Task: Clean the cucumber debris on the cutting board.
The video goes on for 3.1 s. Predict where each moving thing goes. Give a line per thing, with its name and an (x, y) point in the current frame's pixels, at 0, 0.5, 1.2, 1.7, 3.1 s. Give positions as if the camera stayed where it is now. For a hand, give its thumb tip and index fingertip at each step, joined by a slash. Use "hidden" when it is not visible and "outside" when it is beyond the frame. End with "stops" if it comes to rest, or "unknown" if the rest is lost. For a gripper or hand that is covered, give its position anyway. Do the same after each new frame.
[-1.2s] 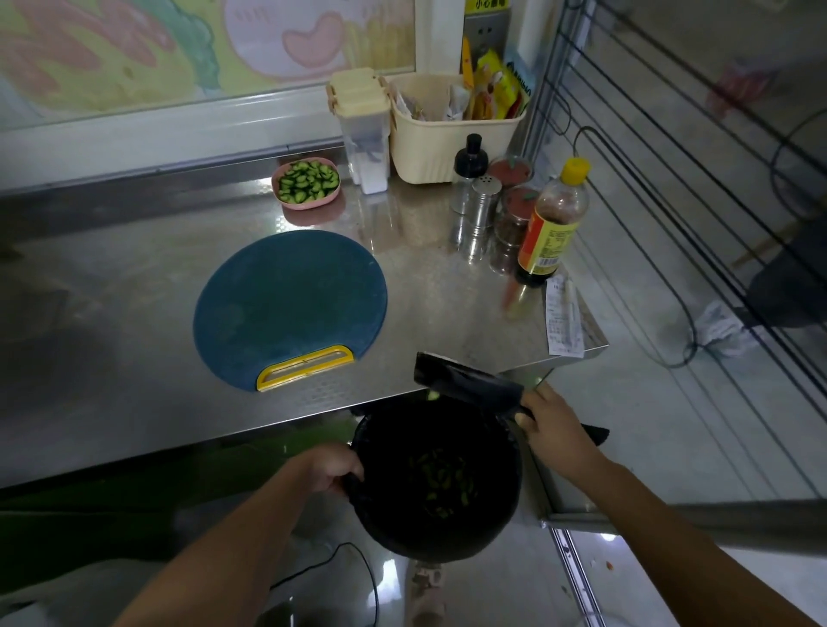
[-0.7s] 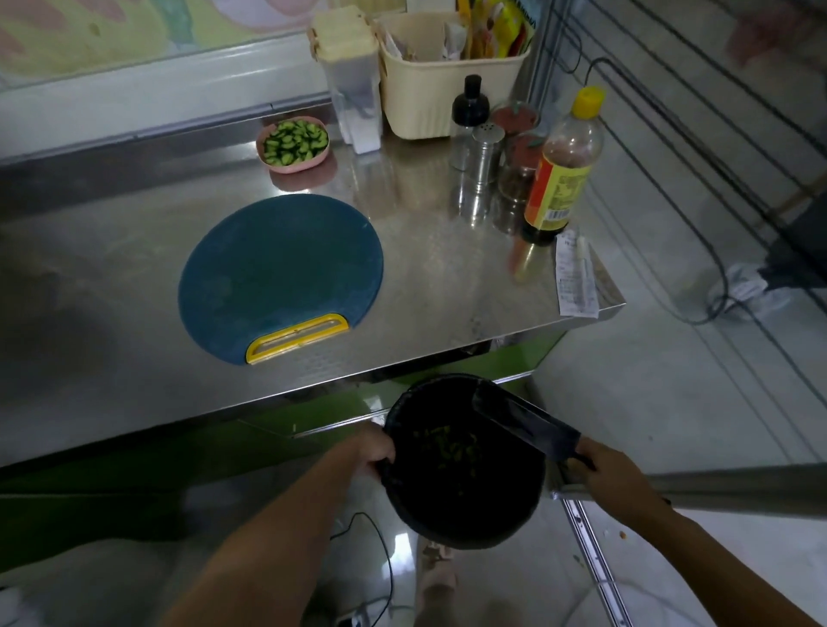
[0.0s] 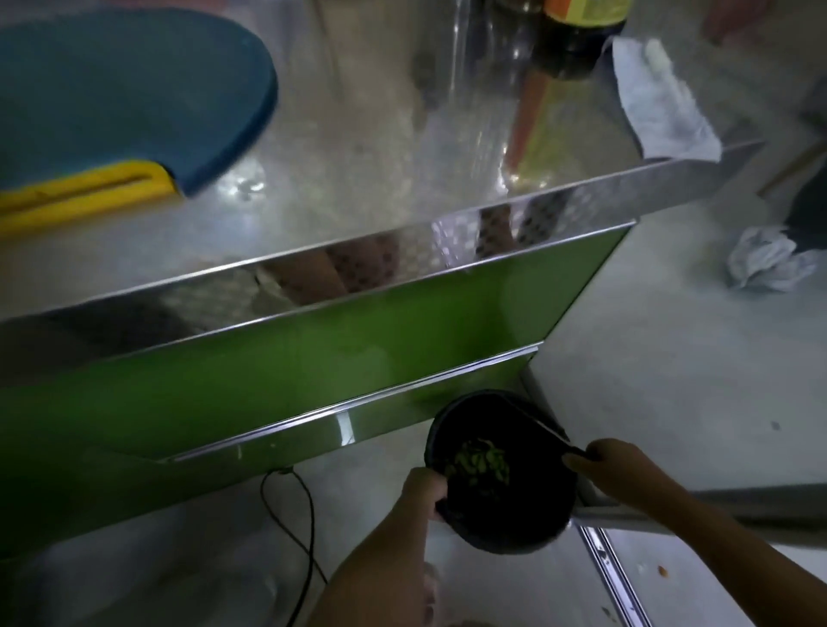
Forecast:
black round trash bin: (501, 472) (500, 460) (597, 510) (597, 510) hidden
black kitchen cleaver: (556, 436) (551, 450) outside hidden (194, 23)
left hand: (443, 500)/(444, 494) (450, 463)/(442, 469) (508, 381)/(486, 415) outside (135, 132)/outside
right hand: (563, 455)/(592, 478) (551, 463)/(575, 478) outside unknown

